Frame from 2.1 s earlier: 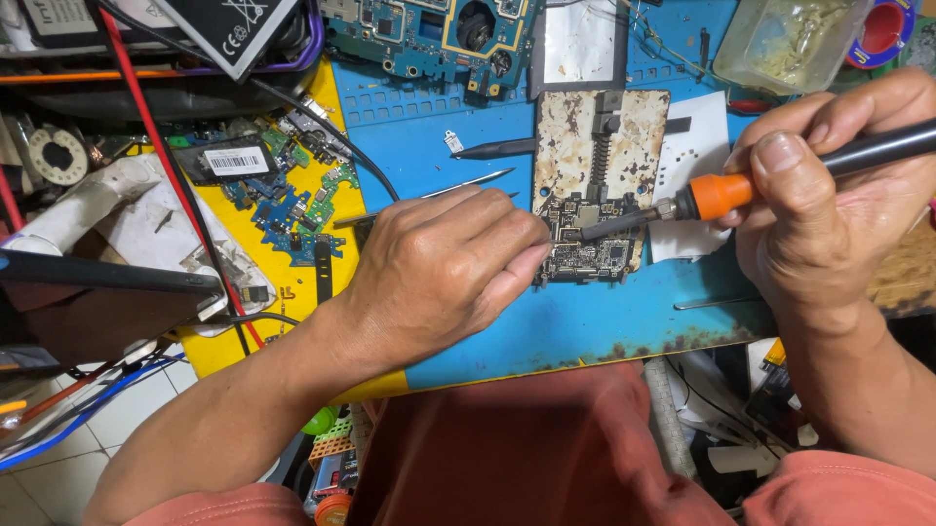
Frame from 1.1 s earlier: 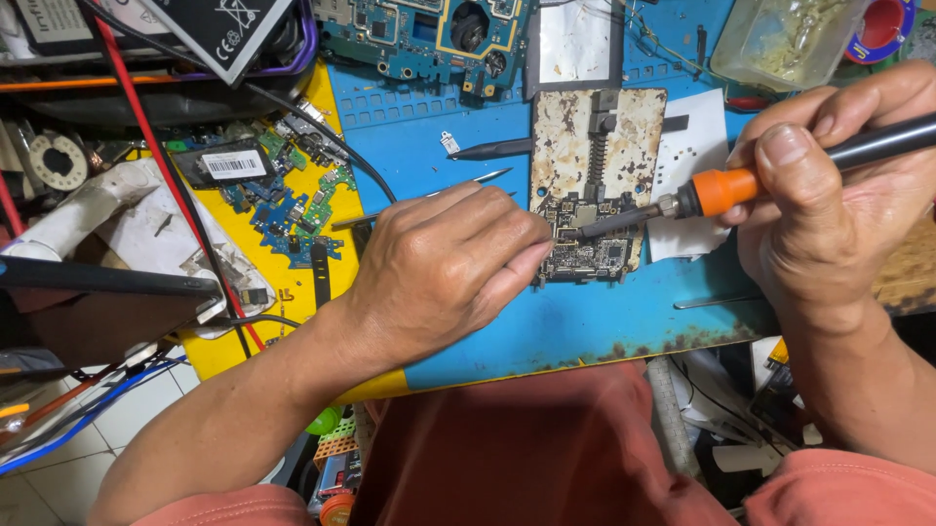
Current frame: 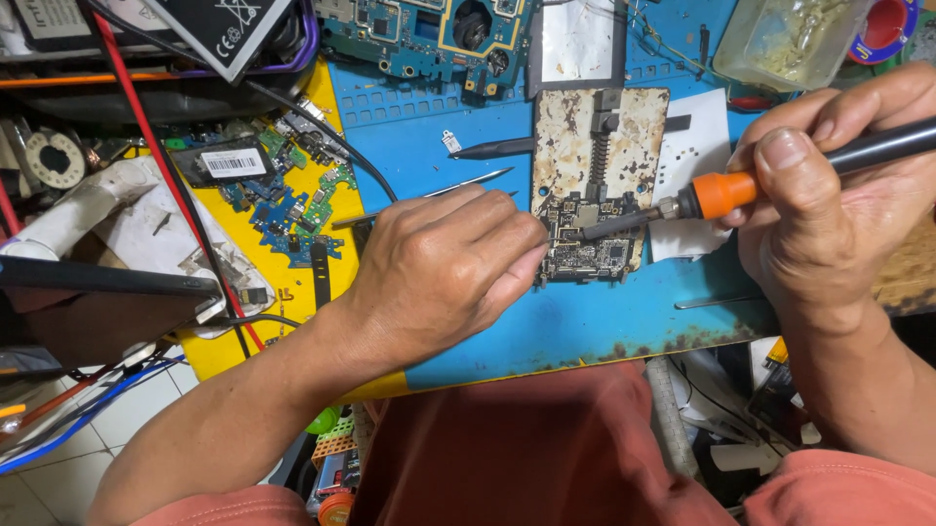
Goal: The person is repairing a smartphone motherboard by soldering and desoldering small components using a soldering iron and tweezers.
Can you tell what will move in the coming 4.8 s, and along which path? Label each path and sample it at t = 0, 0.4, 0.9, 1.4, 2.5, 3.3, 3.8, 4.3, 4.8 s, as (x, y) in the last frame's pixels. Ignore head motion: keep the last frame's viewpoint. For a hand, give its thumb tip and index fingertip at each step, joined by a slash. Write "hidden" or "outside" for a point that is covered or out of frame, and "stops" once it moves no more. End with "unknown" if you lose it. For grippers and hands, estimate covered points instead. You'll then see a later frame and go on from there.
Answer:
right hand: (781, 130)/(840, 125) (781, 132)/(840, 130) (781, 136)/(838, 128) (784, 135)/(840, 130) (786, 137)/(844, 135) (782, 126)/(836, 121) (775, 124)/(830, 120) (777, 119)/(829, 118) (766, 115)/(821, 117)

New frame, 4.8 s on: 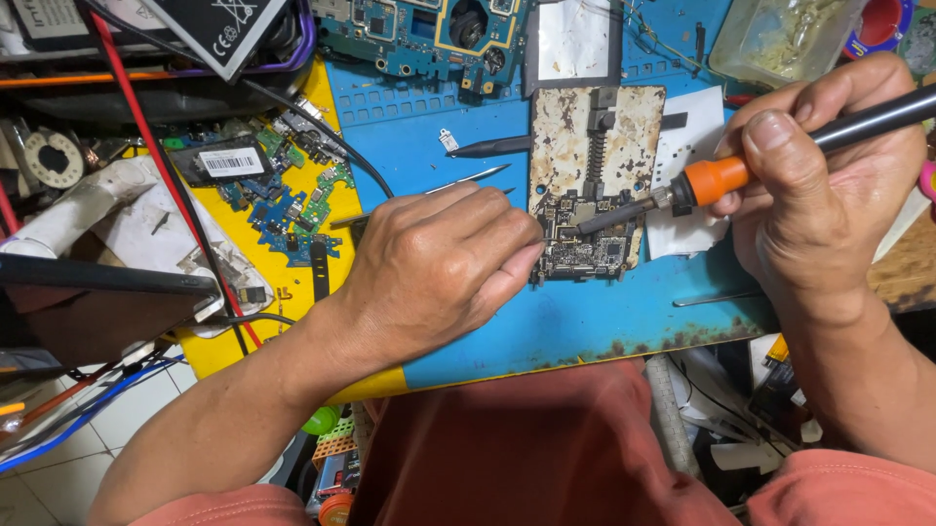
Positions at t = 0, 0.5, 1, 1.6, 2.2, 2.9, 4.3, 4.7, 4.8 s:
orange and black soldering iron: (717, 178) (711, 183) (722, 186) (729, 212) (748, 234) (732, 235) stops
right hand: (762, 113)/(817, 114) (758, 118)/(808, 117) (776, 122)/(830, 121) (791, 173)/(847, 169) (815, 211)/(853, 213) (786, 200)/(828, 213) (797, 204)/(843, 209) (796, 199)/(838, 209) (793, 200)/(833, 209)

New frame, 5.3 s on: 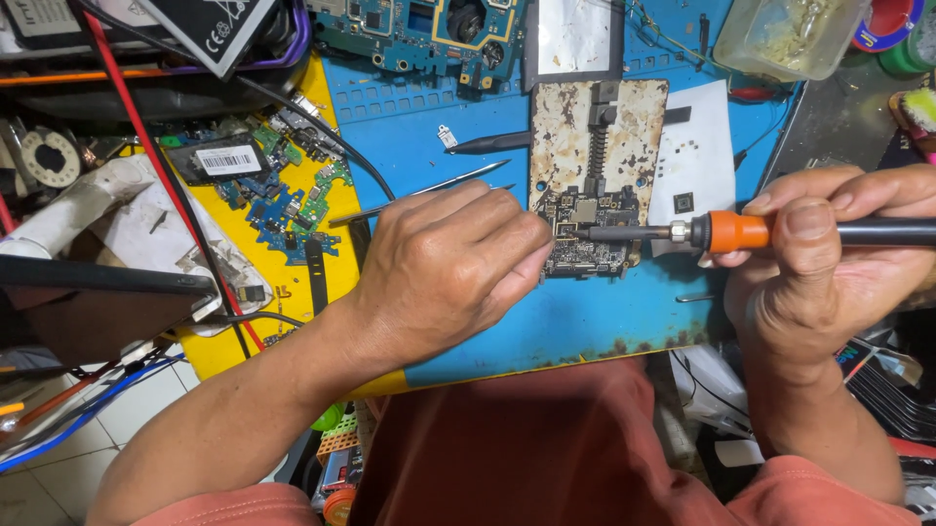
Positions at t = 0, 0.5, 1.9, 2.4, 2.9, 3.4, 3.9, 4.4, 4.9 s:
orange and black soldering iron: (741, 231) (742, 230) (738, 218) (736, 223) (739, 221) (738, 220) (762, 181) (736, 180) (725, 178)
right hand: (802, 197)/(842, 206) (801, 192)/(846, 205) (802, 178)/(839, 186) (796, 184)/(837, 188) (796, 185)/(838, 198) (797, 183)/(841, 189) (837, 118)/(883, 122) (796, 113)/(855, 112) (783, 104)/(839, 104)

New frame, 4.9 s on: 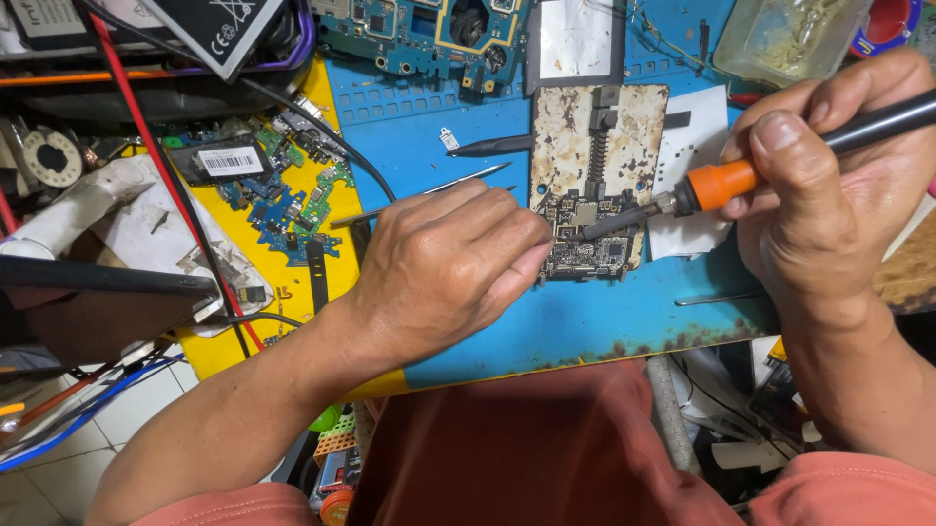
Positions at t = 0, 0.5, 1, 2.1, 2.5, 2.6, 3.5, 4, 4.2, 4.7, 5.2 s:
orange and black soldering iron: (722, 183) (729, 181) (726, 184) (732, 183) (731, 184) (730, 186) (775, 288) (726, 312) (715, 313) (709, 319) (705, 324)
right hand: (780, 111)/(835, 111) (788, 112)/(845, 111) (782, 110)/(839, 111) (788, 112)/(843, 115) (789, 114)/(845, 118) (789, 117)/(845, 118) (833, 313)/(881, 311) (756, 339)/(805, 339) (749, 343)/(795, 343) (736, 350)/(785, 357) (724, 362)/(758, 373)

